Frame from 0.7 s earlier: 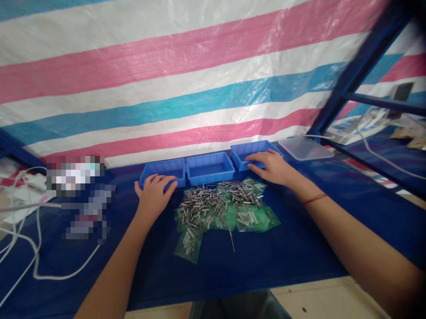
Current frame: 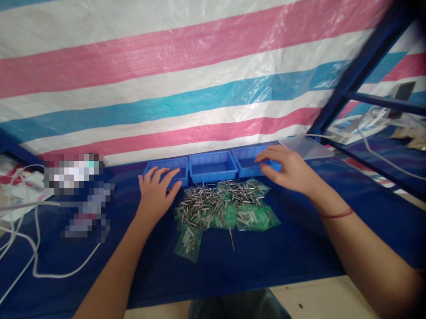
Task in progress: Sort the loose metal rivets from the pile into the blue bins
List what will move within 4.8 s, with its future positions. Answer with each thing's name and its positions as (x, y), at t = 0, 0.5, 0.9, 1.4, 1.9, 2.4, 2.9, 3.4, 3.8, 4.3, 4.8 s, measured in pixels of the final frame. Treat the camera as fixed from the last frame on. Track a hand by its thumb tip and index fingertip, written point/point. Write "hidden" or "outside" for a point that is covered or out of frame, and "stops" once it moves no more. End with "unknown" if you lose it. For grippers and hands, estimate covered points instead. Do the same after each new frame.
small green bag of rivets: (189, 242) (189, 242) (191, 247) (209, 236) (203, 241) (203, 241) (203, 241) (203, 241) (203, 241) (203, 241) (185, 233)
metal rivet: (232, 240) (232, 240) (232, 240) (232, 240) (227, 267) hidden hidden hidden hidden hidden hidden
left hand: (180, 183)/(180, 171) (193, 181)/(195, 175) (206, 236)/(205, 198) (220, 225)/(215, 198) (213, 217)/(211, 197) (211, 220)/(214, 202) (213, 225)/(215, 209) (214, 205)/(216, 194) (201, 185)/(203, 175) (195, 184)/(200, 180) (183, 177)/(196, 180)
right hand: (259, 168)/(251, 165) (239, 175)/(232, 170) (236, 226)/(224, 191) (234, 216)/(223, 203) (234, 297)/(210, 297) (239, 262)/(224, 258) (248, 259)/(235, 253) (224, 191)/(212, 191) (219, 227)/(201, 226) (208, 231)/(197, 235) (200, 228)/(193, 228)

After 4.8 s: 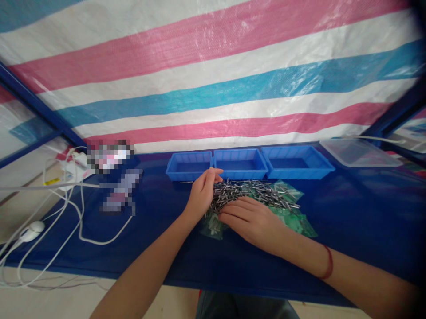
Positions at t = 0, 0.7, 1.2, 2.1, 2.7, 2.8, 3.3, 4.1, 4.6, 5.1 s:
small green bag of rivets: (215, 224) (236, 182) (241, 179) (243, 176) (244, 179) (244, 179) (190, 159) (197, 163) (201, 166) (201, 166)
small green bag of rivets: hidden (231, 215) (231, 215) (231, 215) (231, 215) (231, 215) (231, 215) (231, 211) (244, 188) (242, 188)
left hand: (212, 169)/(224, 173) (210, 170)/(223, 174) (227, 180)/(229, 177) (228, 180)/(232, 177) (230, 183)/(233, 178) (230, 183)/(233, 181) (187, 161)/(186, 157) (213, 172)/(217, 170) (237, 191)/(237, 183) (235, 186)/(236, 187)
right hand: (227, 222)/(220, 220) (251, 186)/(244, 183) (254, 184)/(250, 181) (261, 176)/(254, 176) (257, 182)/(258, 179) (257, 182)/(257, 180) (257, 183)/(254, 175) (242, 214)/(237, 213) (254, 184)/(250, 175) (252, 183)/(250, 184)

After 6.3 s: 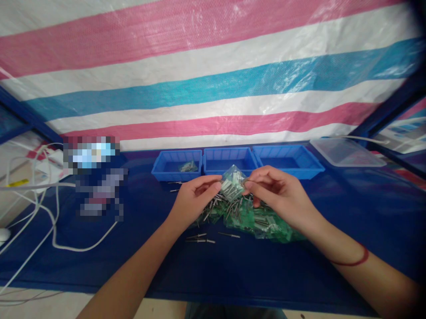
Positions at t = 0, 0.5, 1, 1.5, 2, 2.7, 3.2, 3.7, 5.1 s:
small green bag of rivets: (232, 183) (195, 157) (174, 166) (174, 166) (174, 166) (174, 166) (174, 166) (174, 166) hidden
small green bag of rivets: hidden hidden hidden (242, 220) (251, 219) (244, 182) (240, 178) (239, 177) hidden
left hand: (221, 186)/(222, 180) (188, 165)/(188, 159) (199, 224)/(203, 218) (202, 241)/(207, 240) (233, 184)/(232, 182) (235, 190)/(231, 199) (228, 181)/(225, 184) (226, 182)/(225, 174) (201, 166)/(203, 164)
right hand: (246, 186)/(250, 184) (242, 197)/(241, 196) (227, 237)/(233, 239) (238, 202)/(236, 204) (255, 236)/(250, 222) (257, 175)/(253, 181) (253, 178)/(253, 184) (252, 179)/(249, 169) (238, 219)/(239, 223)

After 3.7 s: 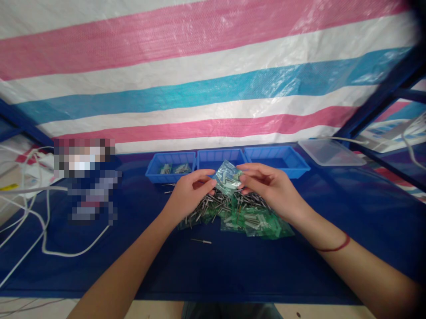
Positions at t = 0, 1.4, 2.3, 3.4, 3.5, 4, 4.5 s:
small green bag of rivets: (228, 178) hidden (166, 170) (166, 170) (166, 170) (166, 170) hidden
small green bag of rivets: (233, 221) (233, 219) (225, 181) (225, 182) (225, 180) (225, 178) (184, 163)
left hand: (217, 183)/(216, 175) (193, 168)/(195, 166) (216, 180)/(217, 184) (216, 180)/(220, 179) (216, 182)/(219, 176) (208, 178)/(211, 179) (172, 162)/(174, 159)
right hand: (240, 179)/(238, 170) (228, 218)/(229, 222) (236, 186)/(236, 192) (238, 179)/(233, 177) (237, 182)/(234, 176) (243, 178)/(241, 171) (244, 177)/(239, 174)

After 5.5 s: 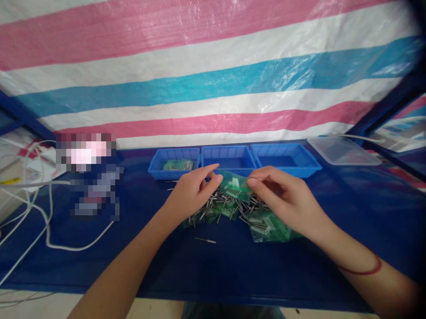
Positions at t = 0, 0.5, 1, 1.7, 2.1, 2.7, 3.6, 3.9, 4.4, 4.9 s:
small green bag of rivets: (234, 185) (236, 177) (239, 174) (205, 152) (173, 163) stops
small green bag of rivets: (190, 216) (190, 216) (190, 216) (190, 216) (190, 216) (189, 216) (178, 192) (210, 185) (226, 184) (231, 178)
left hand: (219, 177)/(220, 168) (225, 185)/(222, 194) (223, 178)/(228, 176) (190, 158)/(190, 154) (166, 159)/(163, 155) (181, 208)/(181, 205) (176, 178)/(181, 177) (201, 173)/(206, 170) (214, 178)/(218, 176) (219, 178)/(220, 177)
right hand: (250, 186)/(247, 187) (250, 176)/(250, 174) (257, 167)/(252, 173) (258, 171)/(260, 157) (246, 186)/(244, 178) (229, 223)/(231, 222) (228, 222)/(233, 225) (228, 206)/(227, 202) (237, 190)/(235, 192) (245, 180)/(240, 177)

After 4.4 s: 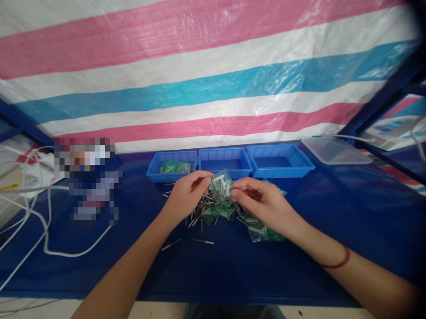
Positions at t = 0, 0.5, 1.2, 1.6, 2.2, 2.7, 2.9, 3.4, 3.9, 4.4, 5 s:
small green bag of rivets: (221, 185) (226, 180) (185, 155) (178, 166) stops
small green bag of rivets: (214, 213) (214, 213) (214, 213) (214, 213) (214, 213) (214, 213) (214, 213) (215, 209) (215, 207) (223, 186) (222, 186)
metal rivet: (172, 245) (172, 245) (172, 245) (172, 245) (176, 232) hidden hidden hidden hidden hidden hidden
left hand: (210, 180)/(214, 178) (215, 180)/(217, 179) (179, 161)/(178, 156) (175, 163)/(170, 154) (174, 232)/(179, 235) (217, 187)/(218, 186) (218, 192)/(221, 188) (221, 226)/(223, 201) (226, 226)/(223, 194) (215, 191)/(214, 186) (211, 184)/(212, 189)
right hand: (232, 191)/(231, 193) (240, 182)/(236, 178) (244, 180)/(243, 171) (232, 204)/(227, 197) (213, 241)/(217, 246) (238, 199)/(236, 199) (233, 225)/(235, 216) (230, 216)/(231, 214) (227, 206)/(223, 207) (236, 186)/(236, 189) (235, 184)/(233, 186)

